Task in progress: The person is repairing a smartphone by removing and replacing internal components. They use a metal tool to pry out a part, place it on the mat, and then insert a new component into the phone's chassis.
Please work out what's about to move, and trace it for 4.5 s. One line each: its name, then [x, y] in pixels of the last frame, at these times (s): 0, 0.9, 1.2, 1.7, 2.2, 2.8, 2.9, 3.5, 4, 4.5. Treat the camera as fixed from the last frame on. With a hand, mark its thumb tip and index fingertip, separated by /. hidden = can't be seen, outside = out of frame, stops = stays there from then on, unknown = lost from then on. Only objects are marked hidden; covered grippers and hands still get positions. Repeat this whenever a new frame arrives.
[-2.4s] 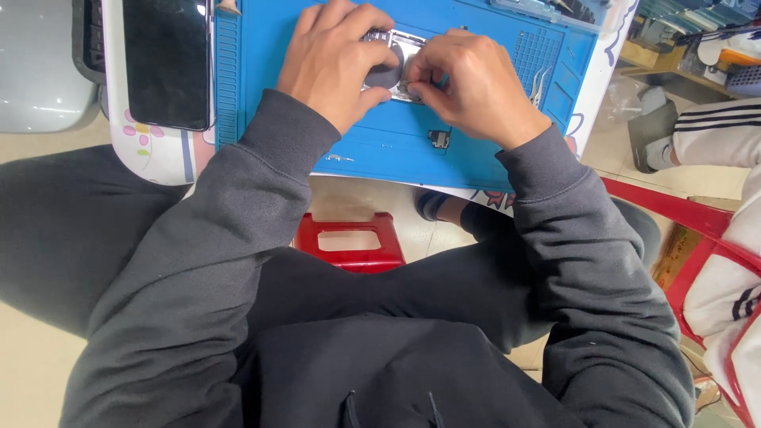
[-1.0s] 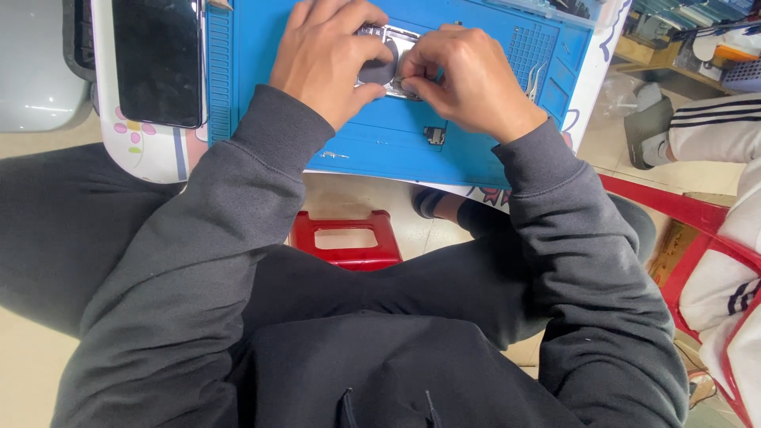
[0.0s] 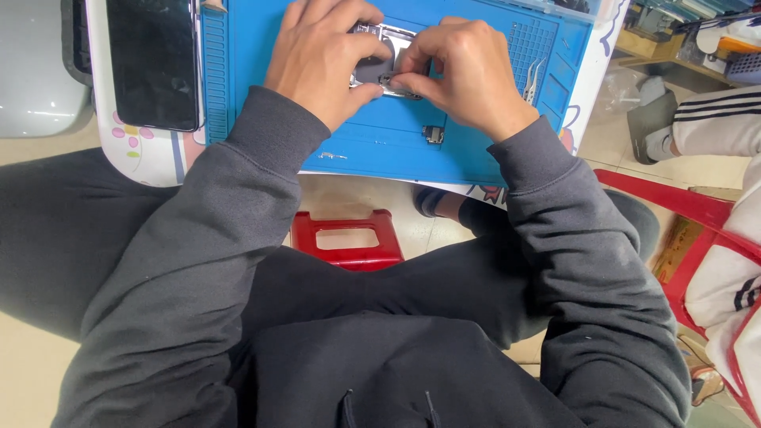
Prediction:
left hand: [382, 84]/[381, 58] [389, 60]/[379, 70] [386, 65]/[378, 72] [395, 77]/[380, 70] [393, 75]/[379, 67] [392, 71]/[376, 69] [393, 72]/[377, 69] [390, 68]/[372, 77] stops
right hand: [394, 79]/[409, 79] [408, 77]/[412, 75] [410, 79]/[416, 80] [407, 84]/[417, 84] [414, 81]/[420, 82] [413, 78]/[419, 81] [412, 79]/[419, 82] [411, 78]/[416, 79] [418, 76]/[418, 78] [419, 76]/[416, 80]

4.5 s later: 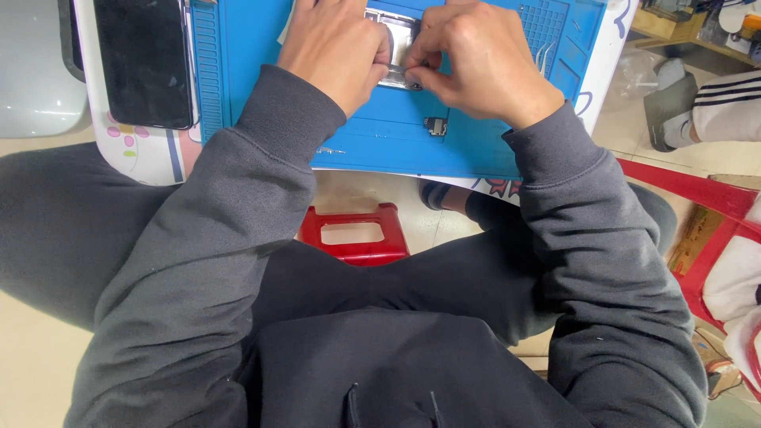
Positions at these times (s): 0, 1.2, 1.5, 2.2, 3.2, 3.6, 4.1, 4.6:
thin metal pry blade: [397, 70] [398, 72] [398, 72] [396, 71] [394, 58] [414, 55] [398, 66] [395, 66]
open smartphone chassis: [383, 48] [383, 48] [382, 47] [381, 47] [379, 47] [362, 45] stops
left hand: [386, 55]/[370, 67] [388, 57]/[372, 64] [387, 56]/[373, 64] [384, 54]/[370, 65] [390, 51]/[380, 54] [371, 52]/[363, 40] [376, 95]/[378, 70] [367, 78]/[367, 64]
right hand: [420, 66]/[417, 71] [423, 67]/[422, 72] [422, 65]/[423, 72] [422, 62]/[420, 72] [398, 55]/[406, 53] [427, 52]/[432, 53] [413, 63]/[413, 66] [410, 62]/[410, 62]

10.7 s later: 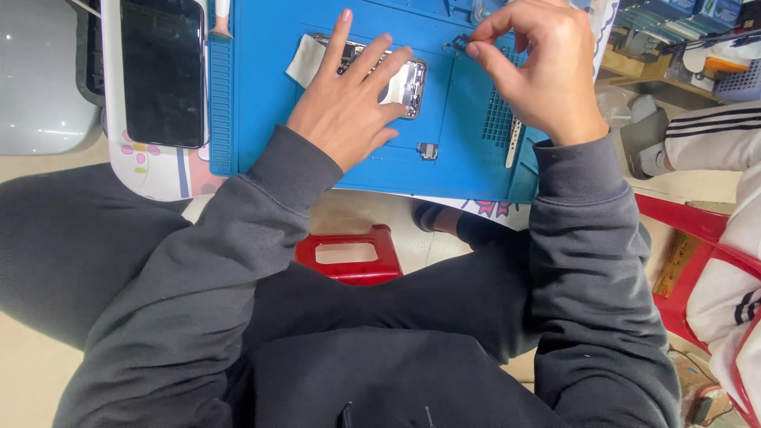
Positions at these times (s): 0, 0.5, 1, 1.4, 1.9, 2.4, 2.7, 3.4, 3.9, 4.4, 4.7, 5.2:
thin metal pry blade: [463, 43] [465, 42] [474, 38] [455, 63] [421, 72] outside outside [423, 63] [378, 89] [347, 91] stops
small black phone part: [449, 46] [453, 44] [459, 41] [441, 57] [413, 68] outside outside stops
left hand: [398, 133]/[400, 105] [400, 130]/[396, 106] [402, 62]/[396, 64] [443, 65]/[429, 56] [395, 77]/[399, 77] [261, 18]/[236, 49] [248, 9]/[253, 19] [321, 55]/[314, 35] [337, 80]/[331, 32] [335, 78]/[328, 45] [334, 81]/[330, 39] [334, 79]/[331, 36]
right hand: [471, 39]/[480, 47] [477, 40]/[481, 41] [487, 39]/[492, 42] [462, 66]/[469, 63] [431, 72]/[431, 70] outside outside [434, 60]/[431, 65] [380, 86]/[382, 93] [352, 93]/[352, 94] stops

